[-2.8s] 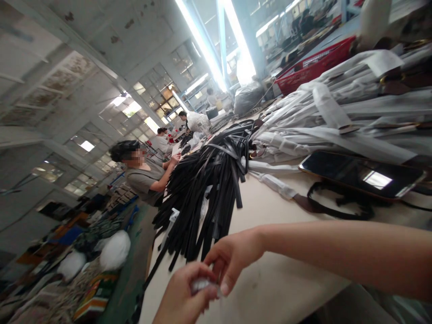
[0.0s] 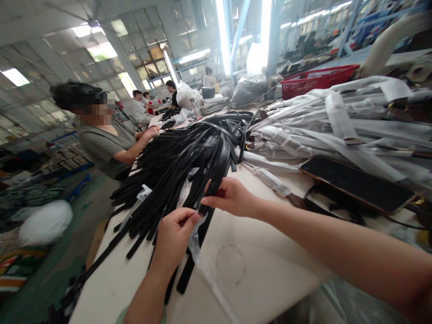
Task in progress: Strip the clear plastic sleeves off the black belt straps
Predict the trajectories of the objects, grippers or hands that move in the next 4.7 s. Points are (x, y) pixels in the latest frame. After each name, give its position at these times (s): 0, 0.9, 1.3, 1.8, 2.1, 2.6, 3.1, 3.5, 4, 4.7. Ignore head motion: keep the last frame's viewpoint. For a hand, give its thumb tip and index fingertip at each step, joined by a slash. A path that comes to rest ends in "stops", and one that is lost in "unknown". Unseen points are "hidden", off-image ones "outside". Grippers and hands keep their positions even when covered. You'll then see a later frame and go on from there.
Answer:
clear plastic sleeve: (208, 274) (200, 253) (205, 247) (215, 249) (207, 249) (205, 242) (205, 244) (208, 243) (199, 256) (188, 290)
black belt strap: (212, 191) (210, 205) (213, 206) (215, 209) (208, 218) (209, 208) (209, 204) (211, 211) (209, 206) (206, 212)
left hand: (200, 217)/(202, 222) (209, 218)/(210, 228) (210, 219)/(211, 234) (214, 222)/(225, 232) (212, 219)/(214, 227) (209, 215)/(215, 223) (211, 222)/(216, 227) (213, 224)/(220, 234) (205, 219)/(219, 226) (203, 217)/(217, 225)
right hand: (203, 208)/(211, 206) (207, 181)/(201, 193) (214, 176)/(206, 194) (212, 175)/(208, 185) (200, 199)/(200, 208) (205, 181)/(205, 194) (215, 177)/(210, 175) (204, 199)/(201, 202) (211, 175)/(208, 185) (210, 182)/(207, 188)

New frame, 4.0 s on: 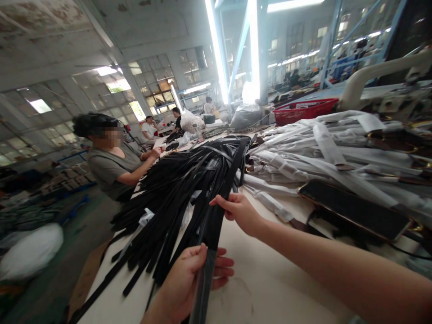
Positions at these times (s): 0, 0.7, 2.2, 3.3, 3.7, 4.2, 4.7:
clear plastic sleeve: (204, 286) outside (206, 310) (203, 283) (201, 292) outside outside
black belt strap: (213, 229) (210, 236) (210, 261) (209, 236) (209, 235) (203, 276) outside
left hand: (209, 244)/(223, 252) (207, 242)/(221, 251) (186, 290)/(183, 282) (205, 244)/(196, 261) (204, 243)/(196, 259) (204, 247)/(201, 258) outside
right hand: (215, 198)/(211, 208) (214, 206)/(211, 211) (210, 254)/(216, 249) (207, 218)/(220, 233) (209, 216)/(222, 230) (203, 239)/(213, 241) (215, 227)/(222, 221)

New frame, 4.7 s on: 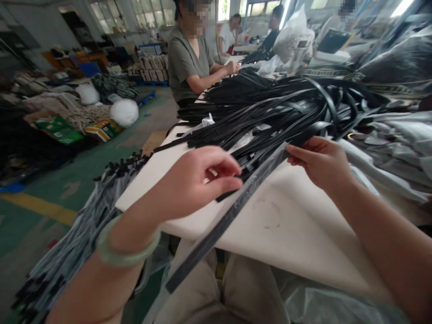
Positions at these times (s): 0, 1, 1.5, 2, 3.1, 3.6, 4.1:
clear plastic sleeve: (223, 225) (210, 239) (247, 188) (272, 175) (256, 179) outside hidden
black belt strap: (233, 212) (222, 222) (257, 175) (284, 157) (263, 168) outside hidden
right hand: (287, 148)/(295, 149) (276, 156)/(285, 159) (283, 150)/(279, 154) (300, 122)/(285, 139) (290, 136)/(282, 151) unknown

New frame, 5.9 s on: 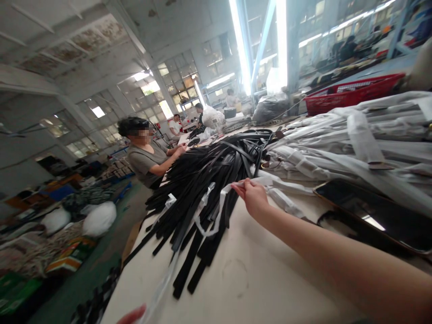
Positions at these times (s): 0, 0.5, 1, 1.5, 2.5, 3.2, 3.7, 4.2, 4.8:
clear plastic sleeve: hidden hidden (183, 245) (207, 231) (203, 232) (203, 256) (202, 255) (202, 254) (208, 251)
black belt strap: hidden hidden hidden hidden hidden (230, 217) (212, 217) (213, 221) (215, 234)
clear plastic sleeve: (215, 225) (216, 219) (207, 218) stops
right hand: (241, 174)/(236, 183) (235, 202)/(232, 183) (198, 259)/(184, 259) (205, 229)/(203, 223) (200, 245)/(211, 244) (240, 215)/(225, 216) (215, 211)/(216, 212) (217, 218)/(221, 219) (221, 233)/(225, 231)

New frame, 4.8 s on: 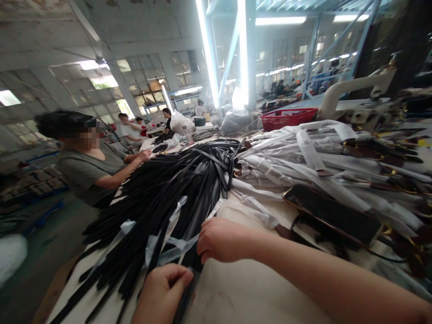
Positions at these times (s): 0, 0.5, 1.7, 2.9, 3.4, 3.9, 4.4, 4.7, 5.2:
clear plastic sleeve: (186, 299) outside outside outside hidden hidden hidden hidden hidden
black belt strap: (194, 268) (201, 283) (200, 277) outside hidden hidden hidden hidden hidden
clear plastic sleeve: (181, 246) (181, 246) (181, 246) (181, 246) (181, 250) (181, 255) (180, 258) (185, 270) outside
left hand: (195, 271)/(195, 285) (202, 275)/(203, 294) (201, 267)/(199, 282) outside unknown
right hand: (202, 264)/(206, 260) (210, 271)/(207, 266) (209, 253)/(206, 247) (188, 275)/(196, 270) unknown

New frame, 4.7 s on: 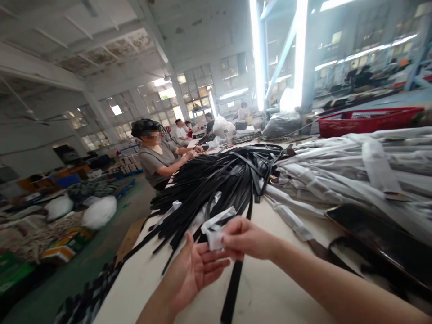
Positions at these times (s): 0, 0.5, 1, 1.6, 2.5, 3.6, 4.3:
clear plastic sleeve: (216, 234) (188, 301) (171, 319) (211, 249) (216, 258) (210, 278) (209, 280)
black belt strap: (235, 277) (235, 277) (235, 277) (235, 277) (235, 277) (221, 228) (229, 227)
left hand: (199, 233)/(219, 249) (159, 277)/(155, 268) outside/(182, 259) (212, 227)/(213, 241) (213, 235)/(215, 242) (213, 243)/(210, 246) (218, 244)/(218, 255)
right hand: (224, 241)/(223, 254) (231, 307)/(230, 305) (233, 317)/(205, 313) (223, 222)/(220, 217) (218, 233)/(222, 235) (227, 220)/(229, 223) (224, 248)/(225, 245)

